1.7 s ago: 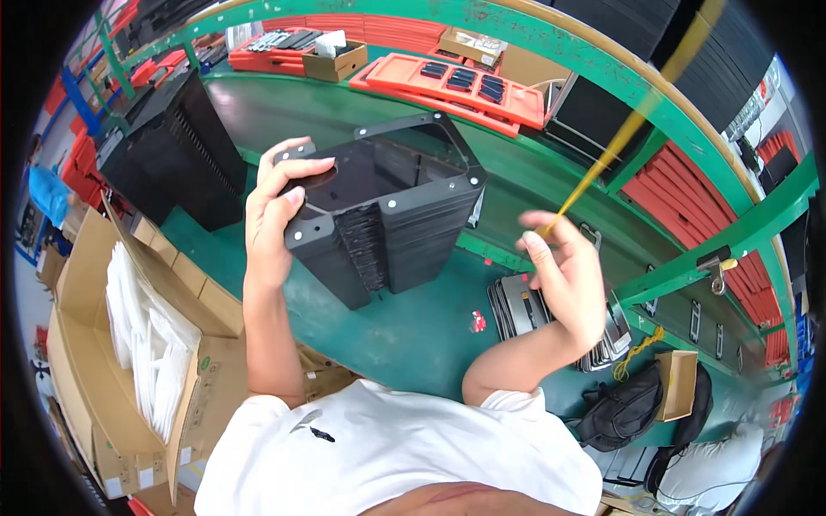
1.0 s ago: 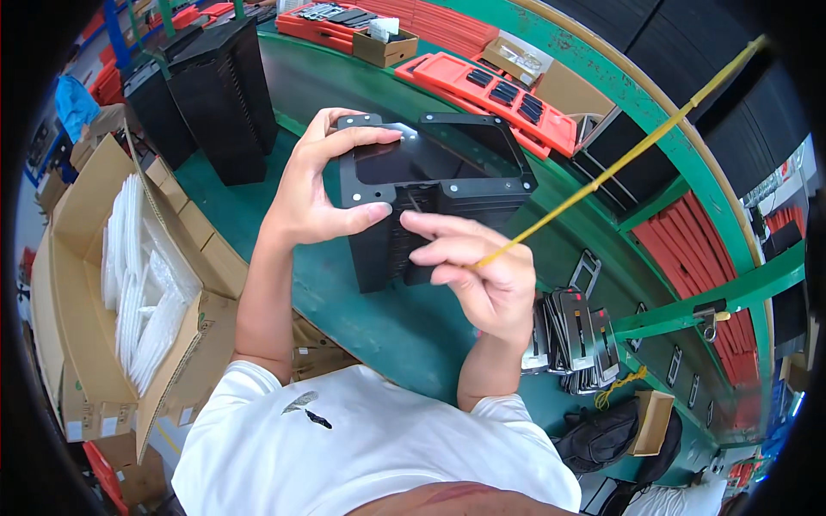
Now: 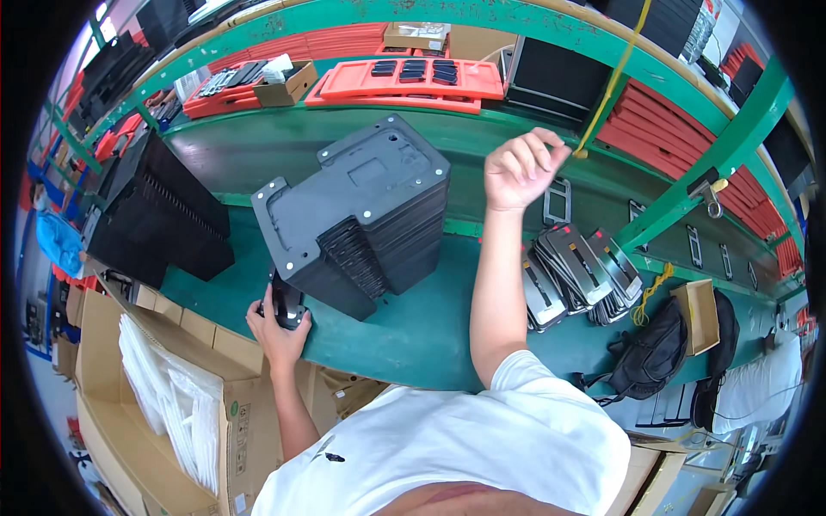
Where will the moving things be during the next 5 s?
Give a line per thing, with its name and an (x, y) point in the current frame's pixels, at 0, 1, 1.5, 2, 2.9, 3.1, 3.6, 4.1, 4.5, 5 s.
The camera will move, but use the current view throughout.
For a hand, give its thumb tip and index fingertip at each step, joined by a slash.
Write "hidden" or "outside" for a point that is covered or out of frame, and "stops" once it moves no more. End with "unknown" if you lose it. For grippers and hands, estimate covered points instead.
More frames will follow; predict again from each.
silver phone mid-frame: hidden (393, 99) (324, 198) (347, 189) stops
phone display panel: hidden hidden hidden hidden (474, 323) (452, 332) (426, 318) (416, 320) (391, 312) (318, 171)
left hand: (302, 317)/(270, 289) (304, 292)/(230, 220) (345, 266)/(279, 173) (270, 361)/(260, 311) (482, 362)/(472, 297) (454, 357)/(439, 305) (434, 349)/(423, 296) (402, 335)/(424, 304) (334, 351)/(403, 316) (316, 210)/(283, 146)
right hand: (561, 139)/(550, 144) (421, 77)/(433, 89) (374, 169)/(393, 156) (508, 134)/(507, 135) (484, 316)/(481, 300) (475, 324)/(468, 319) (452, 299)/(448, 296) (479, 297)/(486, 294) (423, 345)/(399, 320) (485, 145)/(464, 126)

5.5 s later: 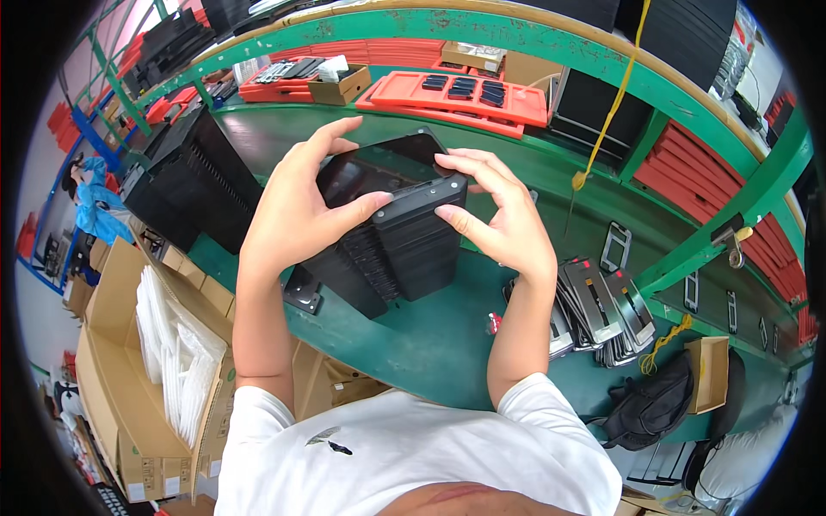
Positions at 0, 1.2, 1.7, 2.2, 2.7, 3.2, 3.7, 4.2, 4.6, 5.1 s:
thin metal pry tool on yellow cord: (573, 201) (573, 201) (564, 213) (544, 238) (283, 228) (488, 178) (476, 214) stops
black fixture tray: (385, 178) (385, 178) (385, 178) (369, 190) (354, 179) (301, 258) (310, 259) (296, 289) stops
silver phone mid-frame: (531, 229) (531, 229) (531, 229) (531, 229) hidden hidden hidden (468, 93) (365, 187) (362, 192)
phone display panel: (381, 169) (374, 182) (374, 180) (372, 184) (360, 166) (307, 253) (320, 256) (300, 277) stops
left hand: (382, 198)/(355, 122) (335, 210)/(320, 133) (318, 223)/(319, 177) (338, 258)/(327, 172) (329, 226)/(322, 165) (318, 277)/(290, 251) (328, 297)/(297, 263) (323, 285)/(268, 239) (357, 263)/(306, 164) (353, 259)/(300, 164)
right hand: (441, 214)/(441, 157) (437, 218)/(441, 164) (504, 208)/(522, 165) (539, 234)/(510, 237) (456, 235)/(431, 246) (527, 158)/(532, 163) (496, 176)/(498, 174) (487, 103)/(505, 114) (409, 171)/(429, 165) (405, 179)/(423, 170)

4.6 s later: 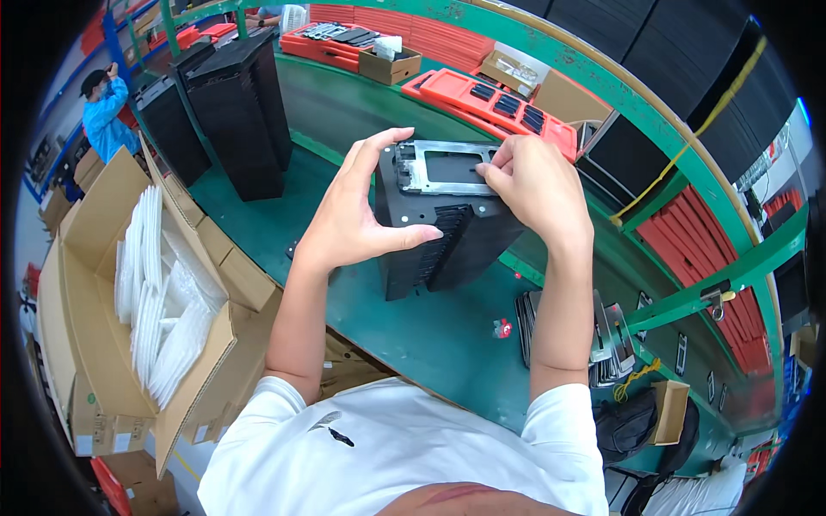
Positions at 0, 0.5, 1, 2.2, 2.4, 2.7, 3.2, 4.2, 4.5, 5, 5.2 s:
silver phone mid-frame: (448, 169) (448, 173) (481, 178) stops
phone display panel: hidden hidden hidden (546, 316) (546, 316) (546, 316) (556, 320) (448, 317) (458, 243) (497, 223) (500, 208)
left hand: (431, 239)/(402, 126) (434, 233)/(399, 124) (377, 237)/(349, 186) (501, 312)/(501, 333) (456, 313)/(463, 331) (403, 316)/(416, 330) (451, 333)/(468, 299) (427, 312)/(462, 311) (399, 270)/(472, 257) (437, 238)/(480, 244) (440, 227)/(475, 226)
right hand: (490, 168)/(506, 168) (486, 174)/(500, 171) (528, 216)/(531, 206) (537, 340)/(545, 325) (537, 341)/(546, 327) (536, 343)/(544, 329) (551, 345)/(559, 330) (504, 316)/(505, 308) (466, 336)/(439, 302) (514, 289)/(524, 230) (493, 294)/(469, 262)

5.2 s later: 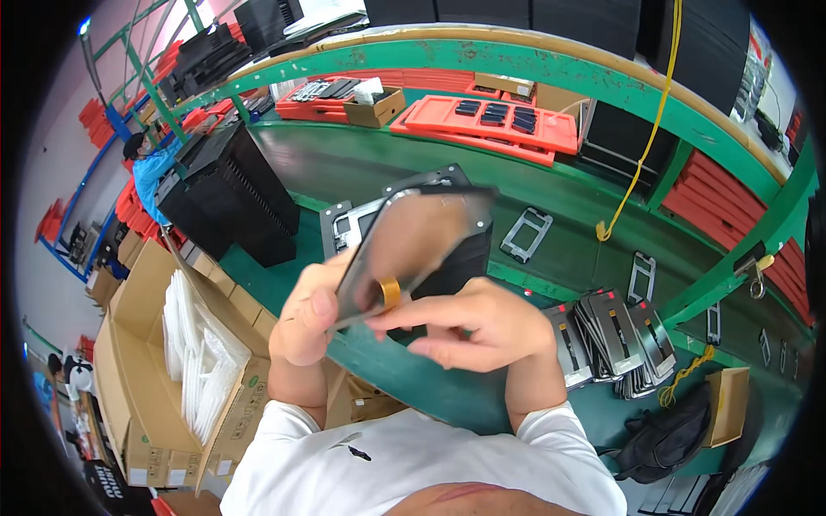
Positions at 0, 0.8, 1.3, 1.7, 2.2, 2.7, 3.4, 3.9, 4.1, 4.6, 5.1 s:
thin metal pry tool on yellow cord: (600, 248) (600, 248) (600, 248) (600, 248) (567, 205) (362, 277) (602, 220) stops
black fixture tray: (368, 213) (368, 213) (368, 213) (368, 213) (368, 213) (375, 230) (325, 272) (333, 284) (332, 286) (318, 293) (318, 293)
phone display panel: (410, 252) (413, 204) (410, 210) (404, 219) (411, 217) (399, 220) (327, 268) (332, 282) (330, 284) (314, 285) (314, 285)
left hand: (313, 294)/(399, 273) (410, 237)/(391, 162) (399, 245)/(383, 166) (352, 258)/(344, 199) (357, 263)/(359, 211) (374, 287)/(365, 213) (332, 284)/(307, 262) (345, 313)/(312, 281) (341, 302)/(307, 270) (312, 304)/(286, 270) (302, 319)/(282, 280)
right hand: (426, 337)/(386, 311) (481, 194)/(477, 156) (467, 205)/(468, 161) (473, 204)/(467, 166) (576, 188)/(570, 189) (382, 323)/(404, 318) (663, 239)/(650, 224) (661, 445)/(621, 395) (726, 419)/(717, 417) unknown

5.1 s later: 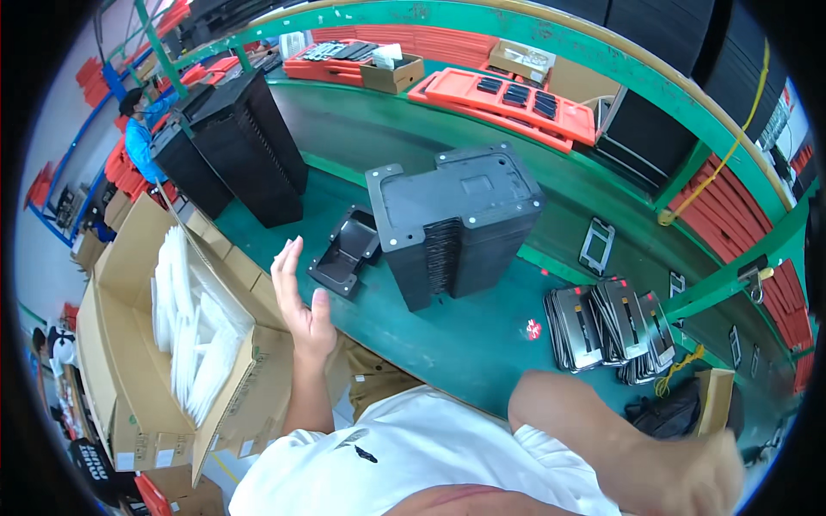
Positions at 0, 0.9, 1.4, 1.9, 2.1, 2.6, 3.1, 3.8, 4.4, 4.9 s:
silver phone mid-frame: (566, 188) (566, 188) (447, 144) (407, 192) (418, 194) (448, 188) (448, 188) (448, 188) (448, 188) hidden
phone display panel: hidden hidden hidden hidden hidden (572, 314) (505, 335) (453, 313) (437, 163) (456, 174)
left hand: (320, 287)/(295, 242) (396, 279)/(390, 250) (410, 291)/(388, 238) (420, 261)/(361, 154) (419, 256)/(401, 174) (372, 342)/(408, 344) (506, 380)/(514, 318) (425, 321)/(469, 307) (429, 198)/(405, 124) (457, 201)/(443, 121)

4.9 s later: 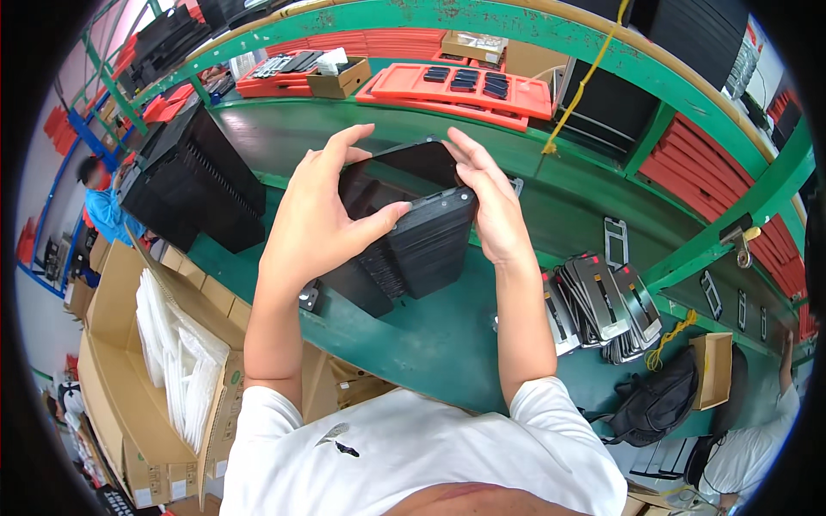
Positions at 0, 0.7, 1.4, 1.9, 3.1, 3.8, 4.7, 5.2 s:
thin metal pry tool on yellow cord: (543, 159) (543, 159) (434, 230) (493, 213) (550, 198) stops
black fixture tray: (403, 184) (403, 184) (382, 197) (364, 183) (297, 258) (288, 253) stops
silver phone mid-frame: (516, 188) hidden hidden hidden hidden (382, 201) (396, 200) (396, 200)
phone display panel: (398, 175) (384, 192) (367, 195) (346, 178) (292, 257) (285, 251) stops
left hand: (393, 207)/(367, 127) (327, 228)/(318, 175) (359, 276)/(340, 181) (330, 232)/(326, 171) (317, 293)/(286, 273) (321, 286)/(275, 247) (322, 345)/(319, 299) (458, 377)/(470, 359)
right hand: (464, 162)/(449, 131) (455, 179)/(447, 142) (527, 222)/(489, 234) (516, 209)/(482, 226) (508, 145)/(518, 153) (406, 187)/(430, 180) (475, 234)/(500, 235) (544, 323)/(547, 308)

